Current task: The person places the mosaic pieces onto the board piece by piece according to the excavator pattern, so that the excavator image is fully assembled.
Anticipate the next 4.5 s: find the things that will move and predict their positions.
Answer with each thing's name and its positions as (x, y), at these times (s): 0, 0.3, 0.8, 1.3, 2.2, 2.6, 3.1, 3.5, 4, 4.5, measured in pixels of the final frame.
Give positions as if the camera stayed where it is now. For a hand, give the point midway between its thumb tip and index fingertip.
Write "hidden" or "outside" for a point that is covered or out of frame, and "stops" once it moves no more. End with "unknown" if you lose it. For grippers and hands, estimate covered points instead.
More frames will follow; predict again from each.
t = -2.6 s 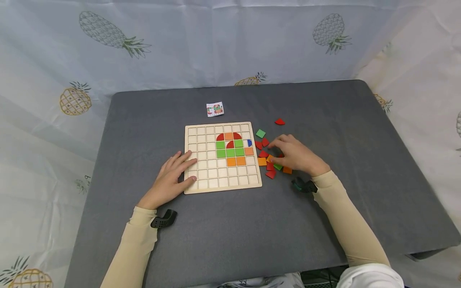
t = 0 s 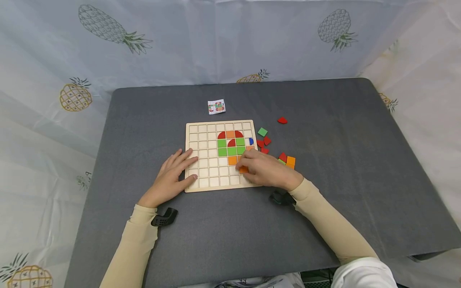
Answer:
orange square tile: (264, 161) (264, 161) (264, 161) (264, 161) (266, 157) (250, 154) (235, 167) stops
right hand: (241, 174) (242, 173) (264, 161) (260, 166) (262, 162) (246, 160) (231, 172) (229, 175) (230, 173) (246, 154)

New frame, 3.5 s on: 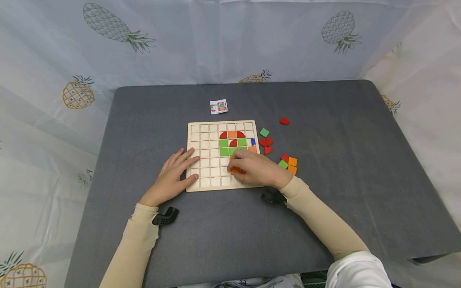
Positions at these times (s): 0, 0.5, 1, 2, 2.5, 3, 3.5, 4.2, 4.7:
red quarter-circle tile: (262, 143) (262, 143) (264, 143) (266, 142) (268, 141) (264, 143) (256, 157) stops
right hand: (231, 175) (232, 173) (248, 154) (263, 143) (266, 141) (263, 144) (254, 156) (254, 153) (270, 140)

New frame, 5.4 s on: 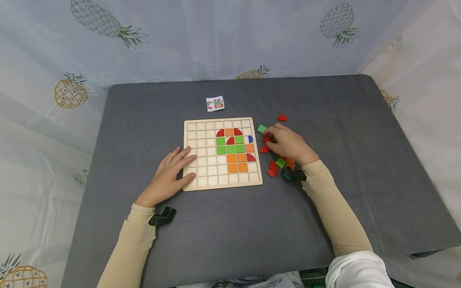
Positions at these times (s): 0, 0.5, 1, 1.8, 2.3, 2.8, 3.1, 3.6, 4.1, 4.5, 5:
red quarter-circle tile: (267, 139) (264, 143) (253, 163) stops
red quarter-circle tile: (282, 118) (282, 118) (282, 118) (282, 118) (282, 118) (282, 118) (282, 118) (280, 119) (280, 131) (283, 132) (264, 133)
right hand: (266, 140) (261, 146) (251, 168) (249, 169) (248, 167) (244, 169) (247, 157) (277, 124) (280, 132) (279, 133) (264, 132)

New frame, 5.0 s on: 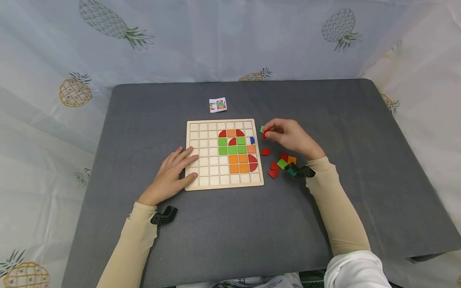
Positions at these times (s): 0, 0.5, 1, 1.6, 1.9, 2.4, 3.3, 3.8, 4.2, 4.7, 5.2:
red quarter-circle tile: (266, 134) (249, 131) (228, 150) (224, 160) stops
red quarter-circle tile: (266, 152) (266, 152) (266, 152) (266, 152) (266, 152) (266, 152) (266, 152) (265, 149) (264, 145) (260, 141) (232, 159)
right hand: (266, 133) (247, 133) (227, 151) (222, 160) (223, 161) (224, 160) (256, 147) (264, 151) (263, 148) (255, 146) (228, 162)

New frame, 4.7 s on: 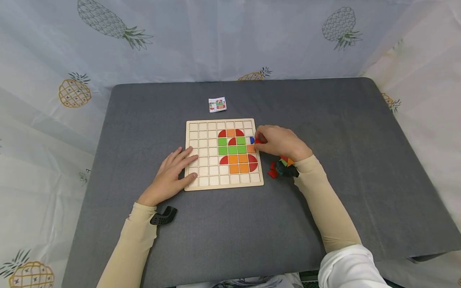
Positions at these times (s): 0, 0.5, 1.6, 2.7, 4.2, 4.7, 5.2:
red quarter-circle tile: (259, 141) (231, 159) (224, 168) stops
right hand: (255, 146) (227, 162) (220, 173) (232, 151) (265, 127) (271, 137) (285, 143)

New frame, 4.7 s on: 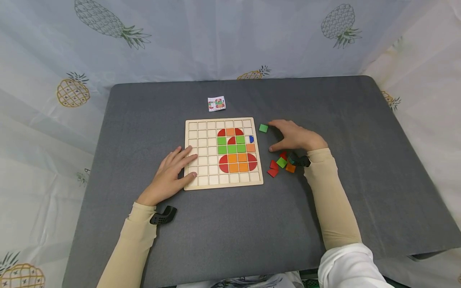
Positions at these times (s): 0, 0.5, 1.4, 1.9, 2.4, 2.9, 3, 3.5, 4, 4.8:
orange square tile: (292, 158) (292, 158) (281, 132) (279, 132) (263, 123) (231, 115) (224, 115) (209, 132) (210, 141) (210, 142)
right hand: (270, 136) (284, 142) (283, 131) (278, 132) (261, 124) (229, 116) (223, 117) (206, 134) (207, 142) (208, 143)

